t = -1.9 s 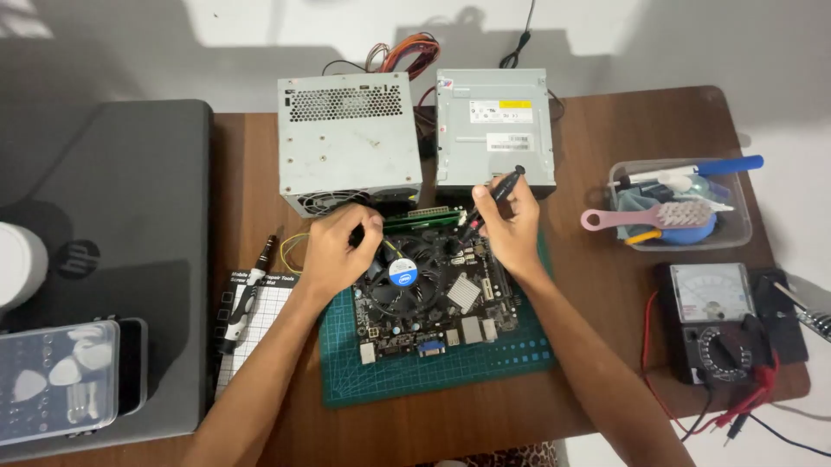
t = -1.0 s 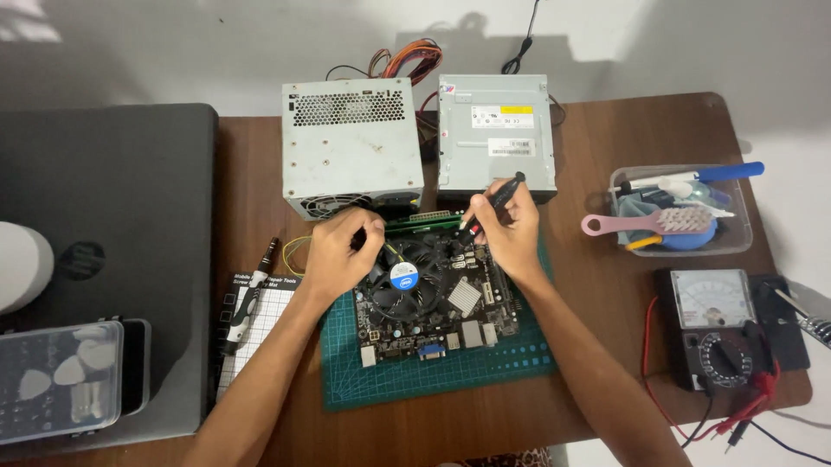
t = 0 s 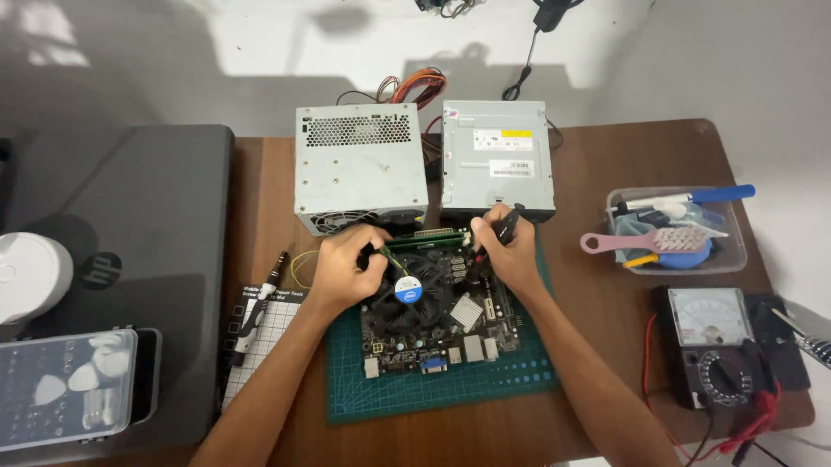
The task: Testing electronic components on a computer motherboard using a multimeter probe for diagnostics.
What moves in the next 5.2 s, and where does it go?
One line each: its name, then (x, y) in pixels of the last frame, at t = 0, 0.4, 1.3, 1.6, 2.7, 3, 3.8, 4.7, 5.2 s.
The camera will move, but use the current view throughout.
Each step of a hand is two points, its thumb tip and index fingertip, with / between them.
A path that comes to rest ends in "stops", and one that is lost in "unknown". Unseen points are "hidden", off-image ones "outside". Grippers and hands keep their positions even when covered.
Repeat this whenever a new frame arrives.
left hand: (378, 244)/(381, 252) (379, 244)/(384, 252) (381, 247)/(399, 242) (376, 247)/(397, 242) (377, 249)/(382, 248) stops
right hand: (474, 216)/(480, 242) (471, 216)/(476, 243) (468, 223)/(473, 236) (476, 214)/(473, 234) (509, 200)/(493, 225) (498, 204)/(492, 235) (493, 203)/(488, 234) (499, 204)/(488, 236) (506, 201)/(491, 227)

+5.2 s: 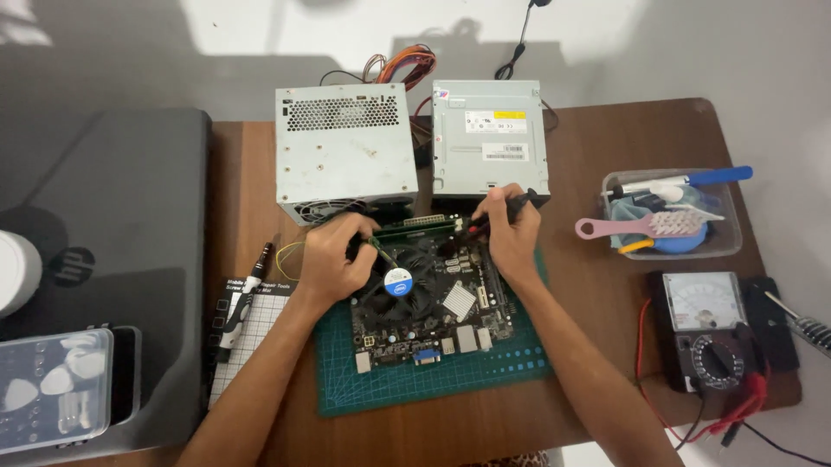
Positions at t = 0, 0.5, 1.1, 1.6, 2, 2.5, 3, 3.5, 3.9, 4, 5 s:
left hand: (365, 235)/(373, 241) (359, 231)/(370, 241) (367, 229)/(370, 243) (358, 226)/(372, 238) (372, 231)/(372, 241) (368, 229)/(374, 239) (352, 230)/(365, 247) (352, 233)/(356, 255) (354, 229)/(365, 246) (354, 229)/(363, 246) (365, 226)/(370, 241)
right hand: (499, 187)/(484, 213) (493, 185)/(479, 215) (471, 197)/(467, 220) (468, 198)/(466, 220) (507, 184)/(489, 211) (502, 184)/(483, 210) (483, 190)/(473, 212) (479, 193)/(470, 215) (521, 185)/(494, 206) (527, 188)/(500, 207) (504, 187)/(488, 212)

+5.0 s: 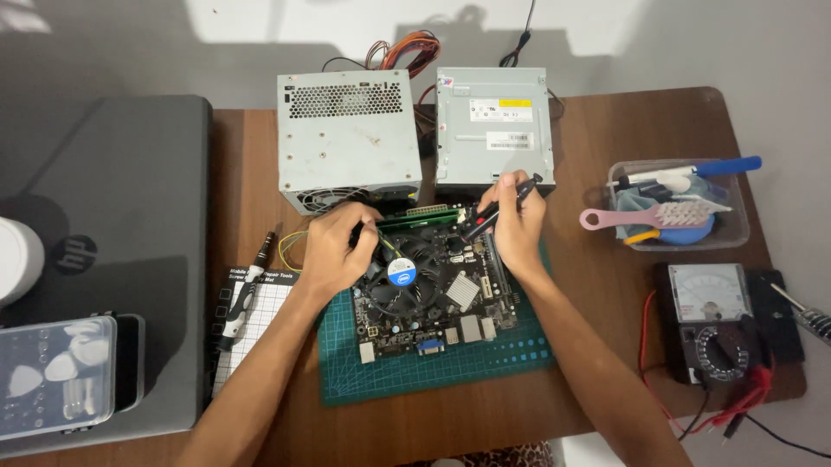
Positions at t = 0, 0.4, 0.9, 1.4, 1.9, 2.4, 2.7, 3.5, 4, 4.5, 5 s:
black pen-style brush with red slider: (499, 208) (493, 208) (495, 207) (492, 209) (483, 232) (480, 238) (489, 220) (516, 208) (518, 212) (496, 218) (488, 215)
right hand: (509, 175)/(492, 202) (502, 175)/(485, 200) (502, 176)/(487, 204) (490, 180)/(482, 205) (465, 199)/(472, 227) (452, 211)/(464, 238) (480, 187)/(477, 215) (516, 173)/(501, 207) (525, 175)/(508, 208) (495, 181)/(487, 213) (487, 180)/(478, 211)

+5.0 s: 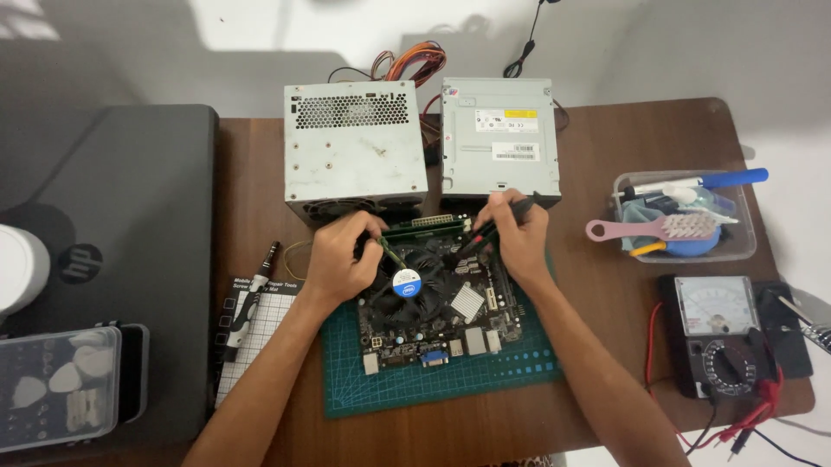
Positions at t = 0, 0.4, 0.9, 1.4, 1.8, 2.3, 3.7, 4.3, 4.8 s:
right hand: (493, 192)/(484, 222) (501, 189)/(494, 208) (499, 200)/(484, 214) (467, 203)/(490, 221) (470, 199)/(492, 224) (480, 194)/(494, 221) (477, 194)/(493, 220) (484, 198)/(489, 218) (481, 211)/(484, 217)

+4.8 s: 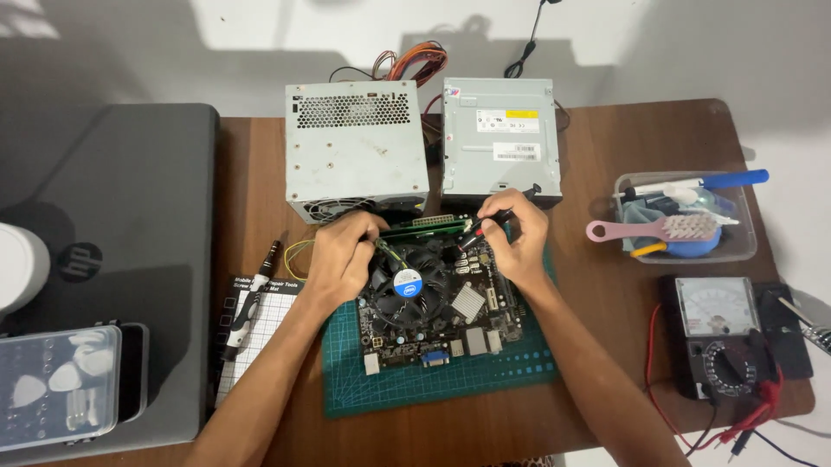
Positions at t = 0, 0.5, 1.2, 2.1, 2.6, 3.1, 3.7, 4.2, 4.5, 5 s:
black pen-style brush with red slider: (495, 219) (492, 219) (486, 210) (475, 219) (472, 217) (474, 232) (479, 230) (484, 225) (507, 229) (490, 245)
left hand: (367, 232)/(375, 244) (366, 235)/(365, 255) (368, 229)/(365, 258) (365, 228)/(365, 258) (364, 232)/(367, 256) (365, 231)/(366, 258) (365, 231)/(364, 260) (366, 229)/(365, 256) (364, 230)/(367, 256) (364, 232)/(361, 259)
right hand: (483, 211)/(486, 218) (487, 208)/(487, 216) (474, 210)/(515, 165) (468, 226)/(489, 170) (470, 222)/(491, 167) (461, 229)/(478, 181) (489, 199)/(477, 175) (508, 202)/(471, 211) (533, 200)/(506, 245) (492, 220)/(485, 238)

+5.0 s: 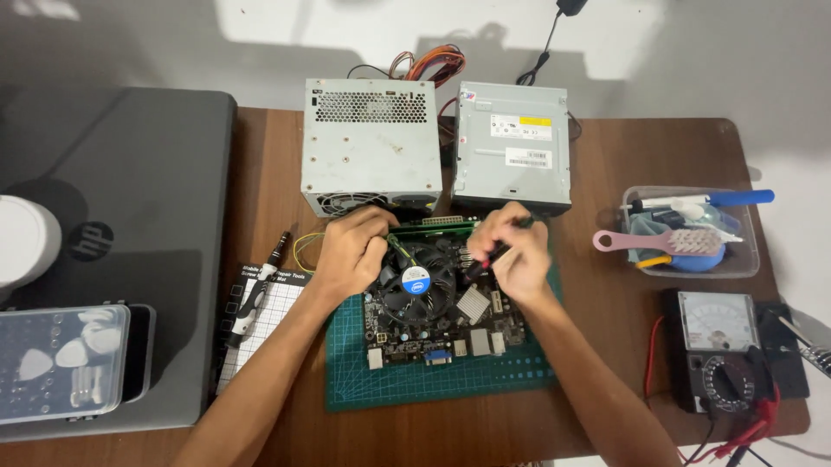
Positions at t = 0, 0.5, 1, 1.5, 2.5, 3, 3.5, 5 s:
black pen-style brush with red slider: (501, 246) (502, 238) (501, 240) (508, 241) (519, 239) (519, 239) (517, 237) (510, 233)
right hand: (505, 222)/(496, 240) (506, 211)/(488, 229) (508, 215)/(491, 233) (526, 211)/(503, 233) (538, 205)/(517, 232) (541, 207)/(516, 233) (540, 204)/(515, 228) (523, 200)/(510, 227)

